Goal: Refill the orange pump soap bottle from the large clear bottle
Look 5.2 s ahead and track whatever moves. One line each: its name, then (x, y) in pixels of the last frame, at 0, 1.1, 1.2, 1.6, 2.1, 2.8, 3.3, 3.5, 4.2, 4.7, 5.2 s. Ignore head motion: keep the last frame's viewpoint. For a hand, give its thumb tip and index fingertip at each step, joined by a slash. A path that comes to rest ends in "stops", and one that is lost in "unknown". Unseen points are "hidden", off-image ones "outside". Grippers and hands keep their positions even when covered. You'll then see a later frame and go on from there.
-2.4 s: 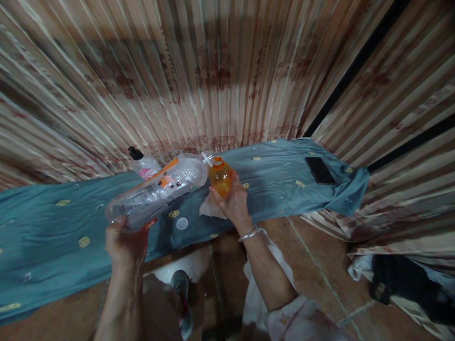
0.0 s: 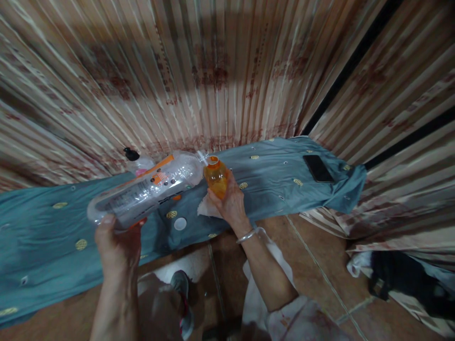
large clear plastic bottle: (148, 189) (146, 190) (146, 190) (148, 190) (150, 190) (139, 192) (135, 201) (135, 201) stops
small orange soap bottle: (216, 177) (216, 177) (216, 178) (216, 177) (217, 176) (212, 176) (208, 182) stops
left hand: (117, 211)/(117, 195) (116, 212)/(119, 200) (117, 212)/(121, 200) (118, 211)/(124, 201) (119, 211)/(127, 202) (107, 220)/(114, 205) (97, 228)/(103, 208) (97, 228)/(101, 206) (95, 228)/(93, 205) (96, 228)/(96, 209) (96, 227)/(102, 209)
right hand: (209, 190)/(224, 169) (210, 190)/(224, 169) (209, 190)/(224, 169) (209, 189)/(224, 170) (209, 189)/(225, 169) (203, 189)/(222, 168) (200, 195)/(216, 173) stops

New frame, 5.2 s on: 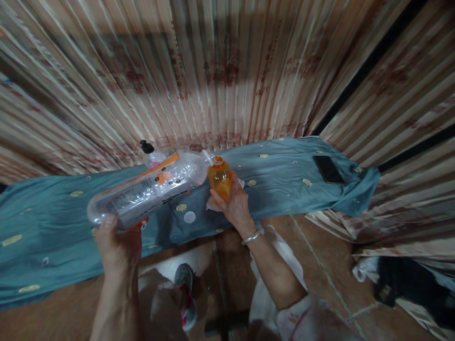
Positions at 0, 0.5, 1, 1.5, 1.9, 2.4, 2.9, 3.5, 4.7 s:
left hand: (120, 211)/(123, 195) (123, 211)/(121, 192) (122, 212)/(126, 198) (123, 209)/(129, 198) (122, 209)/(128, 198) (123, 209)/(130, 198) (124, 209)/(127, 194) (124, 209)/(127, 195) (126, 210)/(132, 200)

